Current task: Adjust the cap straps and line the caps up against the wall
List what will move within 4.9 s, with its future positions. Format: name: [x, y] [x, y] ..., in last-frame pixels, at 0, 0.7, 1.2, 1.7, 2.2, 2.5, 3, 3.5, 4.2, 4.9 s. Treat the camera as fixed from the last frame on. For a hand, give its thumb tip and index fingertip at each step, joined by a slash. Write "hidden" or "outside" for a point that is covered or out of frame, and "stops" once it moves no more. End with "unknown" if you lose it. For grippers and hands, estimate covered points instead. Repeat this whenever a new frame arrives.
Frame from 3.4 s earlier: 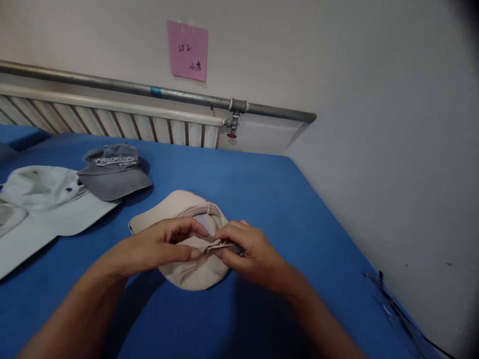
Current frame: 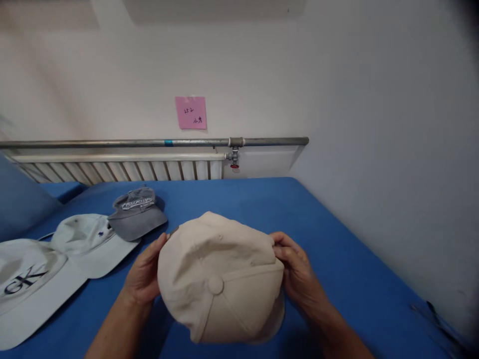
beige baseball cap: [221, 279] [202, 290] [216, 253] [230, 226] [232, 225] [233, 228] [230, 229] stops
left hand: [172, 240]/[181, 238] [160, 240]/[169, 242] unknown
right hand: [270, 249]/[268, 249] [265, 273]/[256, 265] [257, 230]/[247, 231] [262, 222]/[262, 210] [249, 256]/[245, 255] [247, 267]/[246, 266] [241, 270]/[234, 256] [238, 271]/[234, 262] [240, 271]/[235, 262] [264, 243]/[258, 231]

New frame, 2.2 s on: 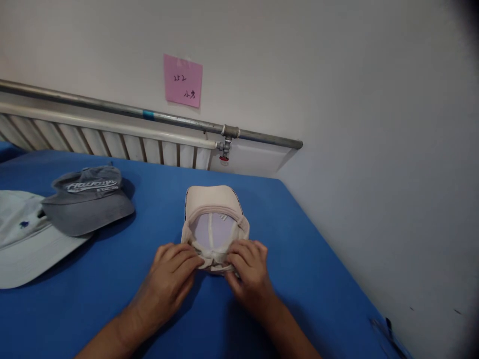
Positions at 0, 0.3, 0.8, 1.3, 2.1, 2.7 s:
left hand: [191, 267]/[205, 260] [190, 270]/[199, 264] [188, 278]/[208, 260] [188, 280]/[207, 266] stops
right hand: [228, 265]/[224, 265] [223, 275]/[223, 275] [216, 279]/[210, 263] [212, 278]/[209, 268] [214, 279]/[210, 268] [246, 252]/[242, 238]

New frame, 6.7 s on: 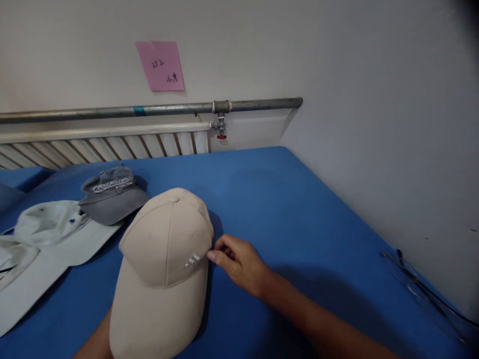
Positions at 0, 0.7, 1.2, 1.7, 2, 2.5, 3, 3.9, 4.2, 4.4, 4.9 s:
beige baseball cap: [165, 269] [171, 260] [211, 211] [190, 212] [203, 219] [204, 223] [205, 222] stops
right hand: [208, 250]/[216, 259] [208, 248]/[206, 242] [217, 236]/[217, 235] [236, 246]/[226, 245] [233, 236]/[227, 236] [226, 236]/[228, 242] [226, 237]/[229, 242] [226, 240]/[233, 244] [228, 239]/[233, 242] [227, 236]/[234, 240] [227, 235]/[235, 242]

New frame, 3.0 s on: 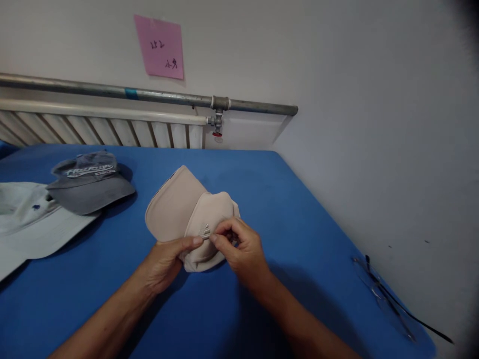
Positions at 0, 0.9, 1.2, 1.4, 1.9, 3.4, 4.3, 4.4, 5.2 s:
left hand: [203, 237]/[201, 216] [206, 239]/[202, 216] [205, 239]/[202, 217] [205, 239]/[202, 216] [206, 242]/[202, 214] [197, 233]/[198, 227] [204, 234]/[202, 212] stops
right hand: [214, 235]/[216, 241] [213, 238]/[220, 242] [215, 237]/[220, 241] [214, 234]/[222, 239] [214, 233]/[223, 240] [207, 247]/[198, 230] [217, 235]/[214, 240] stops

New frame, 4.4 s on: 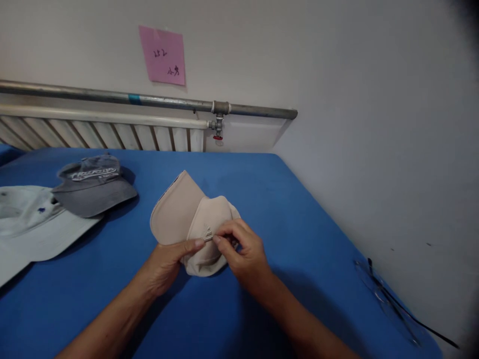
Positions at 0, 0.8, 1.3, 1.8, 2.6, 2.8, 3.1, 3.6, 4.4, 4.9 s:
left hand: [205, 236]/[202, 216] [204, 237]/[204, 218] [206, 239]/[204, 217] [205, 239]/[203, 220] [205, 242]/[201, 217] [205, 245]/[202, 220] [205, 245]/[205, 231] [206, 245]/[204, 220] [186, 222]/[186, 206] unknown
right hand: [219, 237]/[216, 242] [216, 238]/[218, 243] [216, 239]/[219, 244] [215, 241]/[218, 244] [214, 243]/[220, 248] [214, 242]/[221, 248] [214, 244]/[221, 250] [217, 240]/[222, 246] [234, 219]/[233, 220] [235, 217]/[234, 215]

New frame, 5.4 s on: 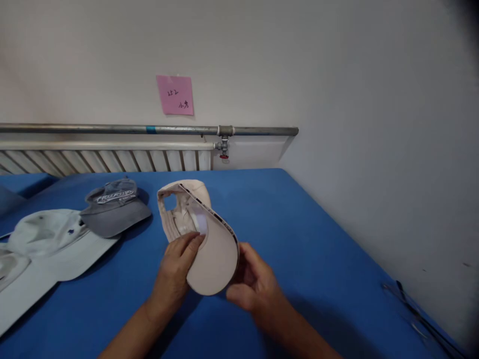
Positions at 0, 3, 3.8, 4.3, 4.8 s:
beige baseball cap: [200, 234] hidden [185, 260] [199, 244] [213, 264]
right hand: [217, 285]/[216, 258] [237, 250]/[227, 237] [234, 255]/[230, 246] [236, 250]/[234, 244] [249, 230]/[246, 229]

